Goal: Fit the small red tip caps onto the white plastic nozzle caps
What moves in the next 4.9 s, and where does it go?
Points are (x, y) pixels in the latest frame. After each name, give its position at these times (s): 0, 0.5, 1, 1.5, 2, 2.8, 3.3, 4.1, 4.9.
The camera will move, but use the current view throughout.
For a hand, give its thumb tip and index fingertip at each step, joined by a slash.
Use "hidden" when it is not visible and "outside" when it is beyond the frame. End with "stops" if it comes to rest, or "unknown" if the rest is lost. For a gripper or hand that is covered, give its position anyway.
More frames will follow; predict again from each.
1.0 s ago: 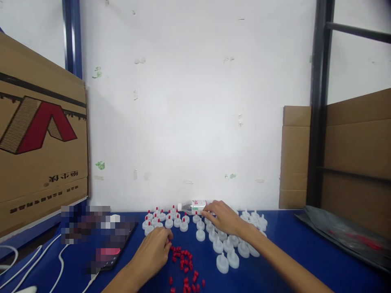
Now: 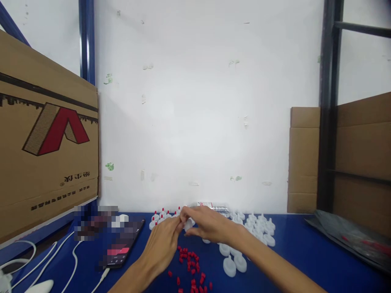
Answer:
white plastic nozzle cap: (189, 224) (190, 233) stops
left hand: (182, 219)/(182, 233) (164, 257)/(157, 270) (184, 257)/(178, 265) (185, 226)/(184, 230) (176, 212)/(172, 231) (176, 238)/(177, 243) (159, 219)/(158, 218) (180, 222)/(184, 221) (181, 212)/(177, 231)
right hand: (191, 229)/(183, 224) (190, 226)/(191, 226) (196, 217)/(204, 228) (192, 236)/(187, 224) (200, 219)/(193, 226) (197, 217)/(205, 227) (196, 209)/(205, 219) (180, 233)/(184, 225) (196, 206)/(191, 207)

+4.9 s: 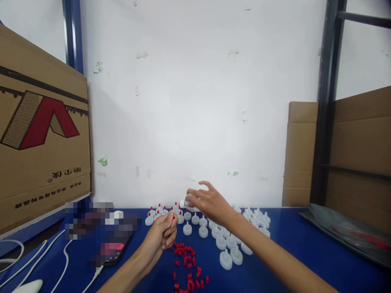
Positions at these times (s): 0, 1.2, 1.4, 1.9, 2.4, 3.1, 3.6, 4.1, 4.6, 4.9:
white plastic nozzle cap: hidden hidden hidden hidden (176, 211) (200, 194) (186, 206) (188, 212) hidden hidden
left hand: (177, 208)/(173, 227) (171, 239)/(176, 240) (171, 229)/(173, 233) (158, 221)/(163, 214) (170, 211)/(169, 214) (172, 227)/(172, 232) (168, 241)/(172, 239) (173, 231)/(175, 236) (169, 225)/(174, 214) (169, 226)/(175, 216)
right hand: (192, 201)/(188, 203) (193, 221)/(194, 222) (193, 222)/(194, 223) (193, 221)/(194, 224) (178, 232)/(175, 204) (201, 198)/(196, 195) (183, 209)/(183, 203) (185, 220)/(183, 212) (185, 217)/(184, 209) (186, 212)/(186, 207)

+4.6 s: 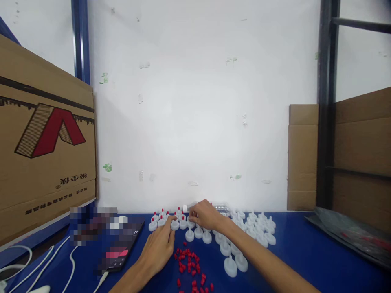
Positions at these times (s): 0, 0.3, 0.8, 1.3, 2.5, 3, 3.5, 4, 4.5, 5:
left hand: (172, 230)/(177, 219) (172, 231)/(179, 221) (171, 221)/(175, 222) (175, 215)/(174, 227) (177, 244)/(185, 247) (183, 232)/(181, 247) (171, 215)/(172, 221) (173, 211)/(172, 230) (170, 236)/(174, 242) (157, 219)/(158, 224)
right hand: (189, 222)/(187, 214) (189, 217)/(189, 212) (186, 210)/(188, 206) (177, 224)/(166, 208) (191, 218)/(190, 210) (187, 213)/(187, 213) (180, 230)/(183, 220) (182, 221)/(176, 220) (180, 225)/(179, 225) (171, 232)/(168, 232)

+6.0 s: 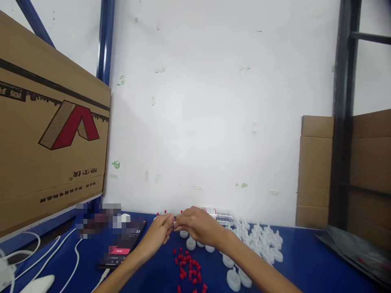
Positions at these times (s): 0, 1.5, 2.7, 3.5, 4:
left hand: (180, 214)/(173, 229) (186, 213)/(176, 228) (183, 245)/(185, 251) (151, 231)/(166, 214) (164, 216)/(175, 210)
right hand: (178, 228)/(175, 232) (185, 218)/(183, 225) (184, 217)/(188, 215) (181, 226)/(188, 231) (184, 218)/(184, 209)

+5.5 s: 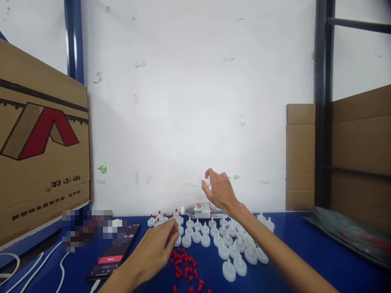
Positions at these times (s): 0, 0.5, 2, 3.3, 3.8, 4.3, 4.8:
white plastic nozzle cap: (208, 184) (210, 231) hidden hidden hidden hidden hidden
left hand: (176, 231)/(175, 239) (178, 260)/(187, 261) (181, 233)/(180, 236) (193, 264)/(196, 270) (181, 241)/(187, 247) (161, 227)/(165, 213) (164, 224)/(164, 217)
right hand: (204, 180)/(204, 180) (203, 232)/(202, 230) (204, 262)/(195, 236) (217, 237)/(212, 234) (214, 241)/(210, 241) (205, 271)/(202, 277) (213, 256)/(210, 265)

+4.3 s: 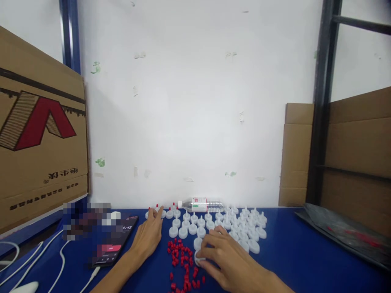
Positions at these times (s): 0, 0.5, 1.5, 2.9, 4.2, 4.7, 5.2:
left hand: (158, 220)/(163, 207) (161, 216)/(162, 210) (189, 239)/(191, 250) (182, 233)/(190, 235) (142, 210)/(150, 208) (152, 214)/(158, 211) (178, 217)/(180, 211)
right hand: (200, 260)/(197, 266) (208, 247)/(205, 254) (199, 252)/(194, 245) (202, 250)/(199, 235) (197, 258)/(190, 241) (203, 247)/(196, 242) (200, 251)/(195, 217)

